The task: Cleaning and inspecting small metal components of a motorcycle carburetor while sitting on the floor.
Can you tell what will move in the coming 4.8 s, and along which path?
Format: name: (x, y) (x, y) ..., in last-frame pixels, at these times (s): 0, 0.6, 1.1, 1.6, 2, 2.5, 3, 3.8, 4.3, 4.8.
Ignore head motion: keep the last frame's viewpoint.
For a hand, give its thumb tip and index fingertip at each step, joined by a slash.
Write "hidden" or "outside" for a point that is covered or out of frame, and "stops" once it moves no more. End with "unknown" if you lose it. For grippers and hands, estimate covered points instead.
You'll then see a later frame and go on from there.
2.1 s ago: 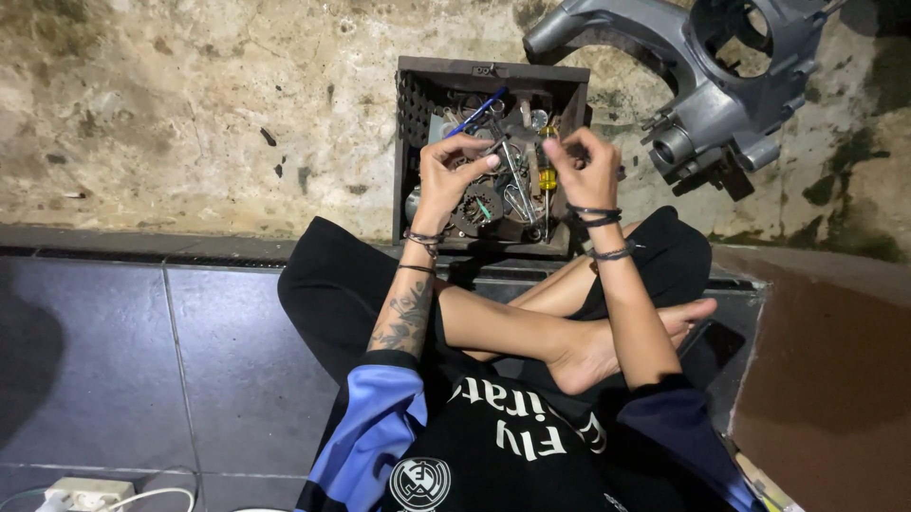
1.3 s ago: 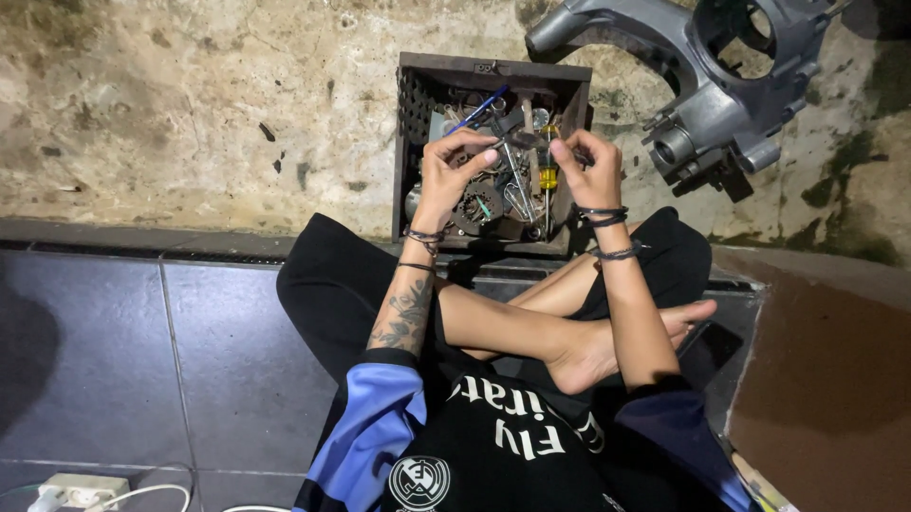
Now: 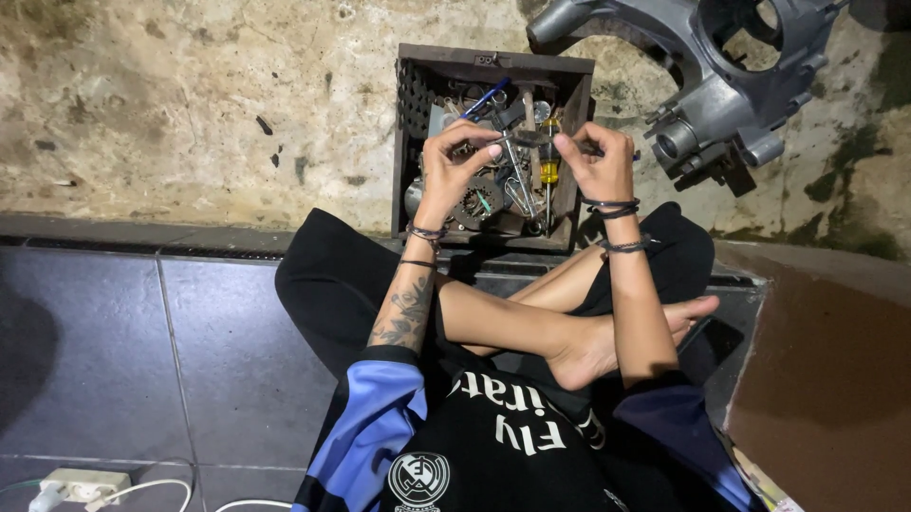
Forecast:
small metal bolt: (507, 135) (508, 135) (506, 136) (507, 133) (505, 135) (494, 124) (528, 174) (518, 353) (499, 377) (484, 373)
small cleaning brush with blue handle: (545, 139) (545, 138) (543, 140) (557, 135) (540, 143) (523, 145) (565, 212) (506, 250) (492, 271) (516, 238)
left hand: (501, 146)/(499, 131) (504, 147)/(499, 133) (503, 148)/(499, 135) (501, 146)/(497, 131) (497, 142)/(495, 132) (488, 132)/(488, 129) (532, 197)/(513, 175) (525, 370)/(510, 351) (498, 391)/(486, 372) (480, 384)/(471, 361)
right hand: (556, 134)/(571, 152) (554, 134)/(570, 156) (553, 134)/(569, 157) (566, 132)/(573, 143) (543, 145)/(558, 151) (532, 149)/(531, 155) (584, 209)/(571, 204) (511, 255)/(516, 265) (504, 292)/(498, 289) (520, 257)/(521, 268)

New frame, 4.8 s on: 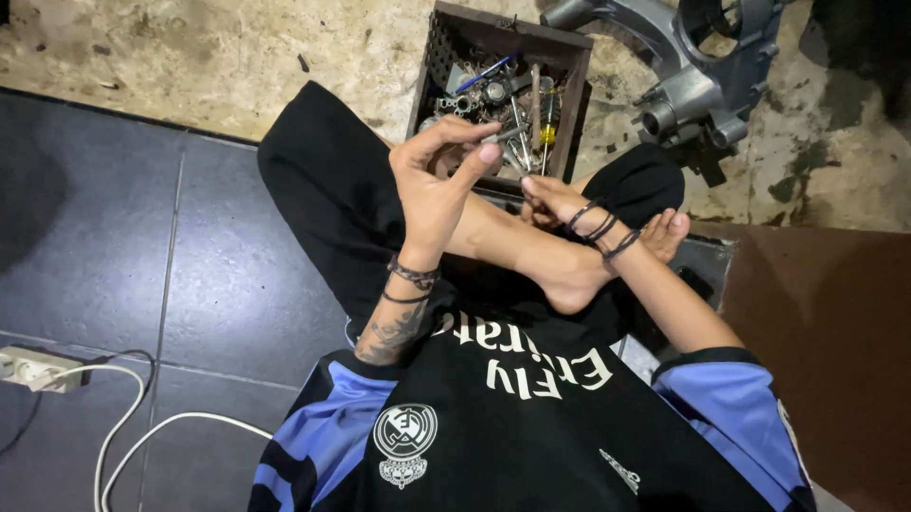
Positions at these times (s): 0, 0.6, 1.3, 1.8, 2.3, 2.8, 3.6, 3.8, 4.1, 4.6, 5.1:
small metal bolt: (504, 135) (511, 139) (485, 141) (479, 135) (536, 168) (593, 221) (556, 219) (537, 209) (501, 185) (525, 171) (541, 163)
small cleaning brush with blue handle: (518, 166) (491, 189) (502, 177) (534, 177) (707, 169) (614, 244) (597, 238) (615, 240) (636, 181) (557, 201) (615, 190)
left hand: (500, 143)/(495, 125) (507, 148)/(502, 130) (478, 149)/(475, 136) (469, 139)/(470, 129) (541, 189)/(525, 160) (596, 233)/(587, 210) (560, 238)/(547, 214) (540, 227)/(527, 209) (499, 200)/(485, 186) (525, 183)/(517, 167) (537, 177)/(528, 162)
right hand: (520, 182)/(520, 198) (500, 196)/(494, 195) (517, 184)/(520, 202) (554, 158)/(545, 189) (710, 192)/(657, 182) (627, 267)/(593, 260) (608, 256)/(585, 250) (624, 259)/(596, 262) (636, 203)/(617, 198) (560, 220)/(554, 215) (615, 209)/(598, 204)

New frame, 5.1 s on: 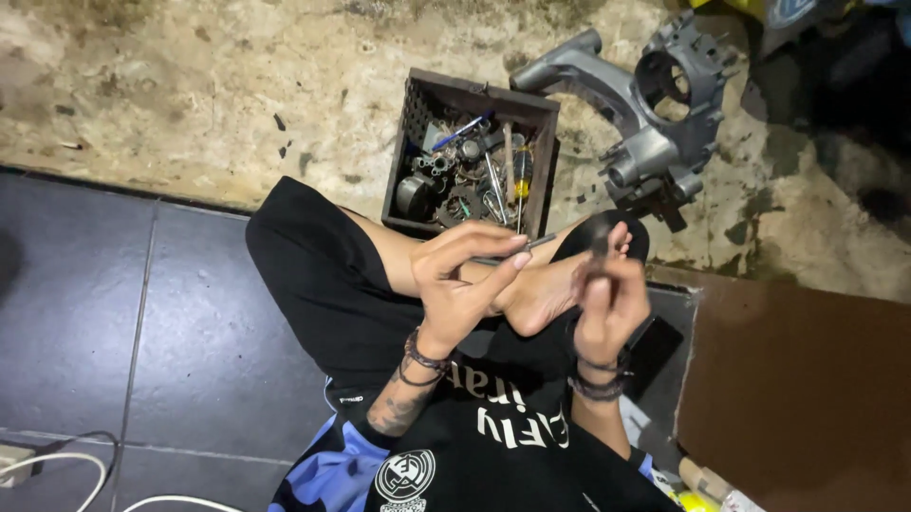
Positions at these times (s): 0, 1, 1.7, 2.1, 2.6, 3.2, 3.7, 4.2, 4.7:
small metal bolt: (535, 243) (555, 255) (565, 262) (557, 266) (572, 290) (571, 285) (563, 281) (555, 276) hidden
small cleaning brush with blue handle: (599, 259) (592, 262) (594, 290) (586, 286) (660, 309) (669, 279) (592, 296) (585, 296) (619, 211)
left hand: (531, 256)/(523, 243) (546, 270)/(535, 257) (549, 269)/(545, 267) (540, 276)/(538, 267) (555, 300)/(547, 279) (561, 306)/(545, 288) (546, 300)/(536, 281) (545, 288)/(530, 276) (453, 191)/(451, 168)
right hand: (602, 278)/(583, 269) (597, 287)/(579, 273) (605, 311)/(588, 294) (605, 297)/(577, 294) (575, 290)/(590, 274) (685, 316)/(650, 258) (594, 316)/(592, 301) (592, 312)/(573, 305) (634, 213)/(604, 207)

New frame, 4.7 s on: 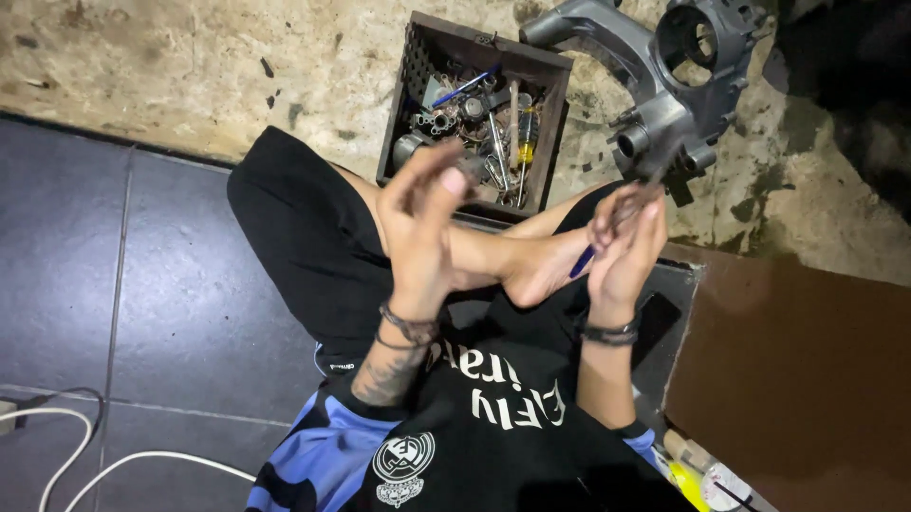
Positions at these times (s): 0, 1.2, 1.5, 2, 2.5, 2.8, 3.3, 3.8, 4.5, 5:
small metal bolt: hidden (453, 38) hidden hidden hidden hidden hidden hidden (578, 109) (613, 183)
small cleaning brush with blue handle: (641, 196) (485, 39) (543, 22) (563, 34) (564, 38) (565, 39) (566, 44) (570, 26) (595, 168) (609, 206)
left hand: (465, 171)/(462, 143) (454, 40)/(449, 31) (489, 49)/(491, 37) (487, 64)/(488, 50) (480, 69)/(485, 54) (483, 67)/(486, 51) (478, 65)/(483, 50) (515, 31)/(508, 23) (572, 124)/(567, 106) (602, 188)/(611, 182)
right hand: (656, 200)/(624, 190) (482, 56)/(486, 45) (531, 32)/(534, 25) (546, 43)/(548, 41) (548, 46)/(549, 44) (551, 48)/(551, 46) (551, 52)/(552, 51) (549, 47)/(551, 35) (605, 181)/(578, 177) (619, 230)/(593, 222)

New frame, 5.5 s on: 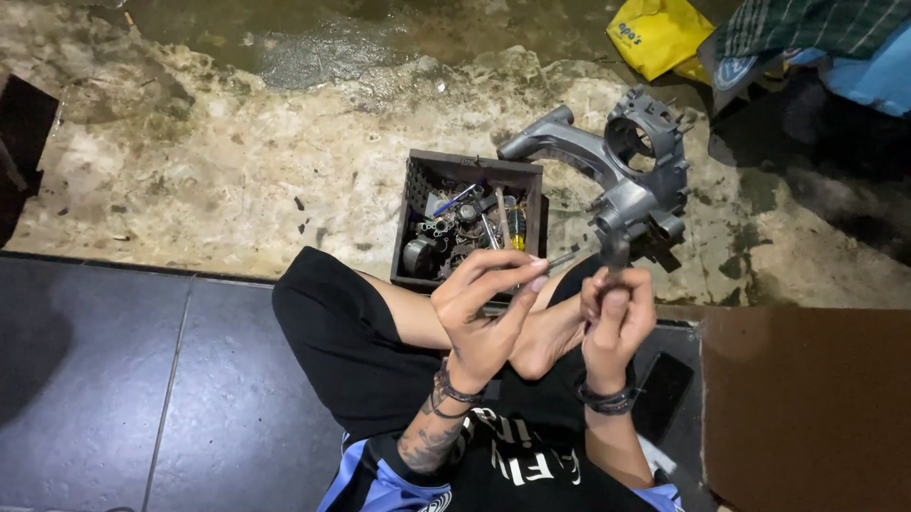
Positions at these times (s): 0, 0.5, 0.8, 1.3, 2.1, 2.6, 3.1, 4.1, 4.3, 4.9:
small metal bolt: (562, 259) (561, 288) (561, 293) (576, 303) (579, 318) (582, 326) (575, 340) (585, 356) stops
small cleaning brush with blue handle: (615, 265) (623, 264) (604, 287) (616, 331) (621, 319) (650, 301) (606, 321) (635, 361) stops
left hand: (545, 271)/(543, 266) (545, 288)/(541, 281) (547, 296)/(542, 292) (563, 308)/(553, 298) (568, 327)/(559, 317) (570, 344)/(559, 337) (560, 352)/(551, 342) (558, 362)/(565, 353) stops
right hand: (625, 287)/(597, 285) (630, 285)/(604, 276) (622, 291)/(599, 283) (620, 330)/(590, 330) (632, 317)/(602, 323) (651, 301)/(635, 308) (617, 345)/(594, 325) (645, 383)/(624, 349) (646, 380)/(628, 343) (637, 375)/(626, 351)

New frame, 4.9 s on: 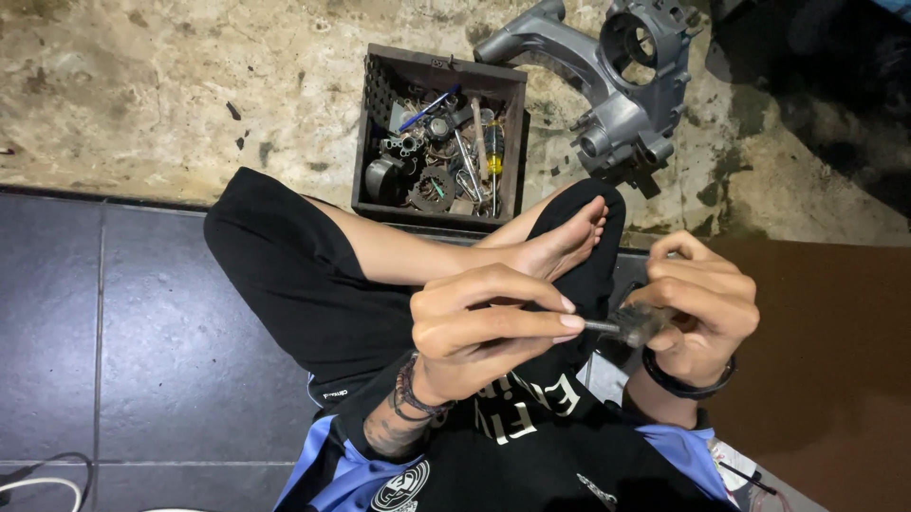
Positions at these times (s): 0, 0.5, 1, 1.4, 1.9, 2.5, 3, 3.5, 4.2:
small metal bolt: (598, 326) (586, 303) (578, 312) (567, 311) (560, 320) (564, 315) (567, 325) (557, 321) (555, 290)
small cleaning brush with blue handle: (642, 324) (623, 325) (634, 304) (602, 321) (599, 319) (608, 314) (597, 330) (593, 325) (587, 288)
left hand: (565, 332)/(570, 325) (563, 319)/(561, 307) (563, 331)/(533, 303) (558, 330)/(520, 320) (551, 337)/(518, 340) (554, 334)/(520, 343) (568, 342)/(521, 351) (559, 326)/(508, 339) (548, 309)/(507, 239)
right hand: (651, 349)/(629, 312) (639, 356)/(630, 299) (642, 322)/(615, 316) (608, 338)/(609, 338) (617, 340)/(614, 345) (621, 336)/(606, 333) (608, 354)/(606, 344) (617, 360)/(591, 338) (599, 299)/(587, 309)

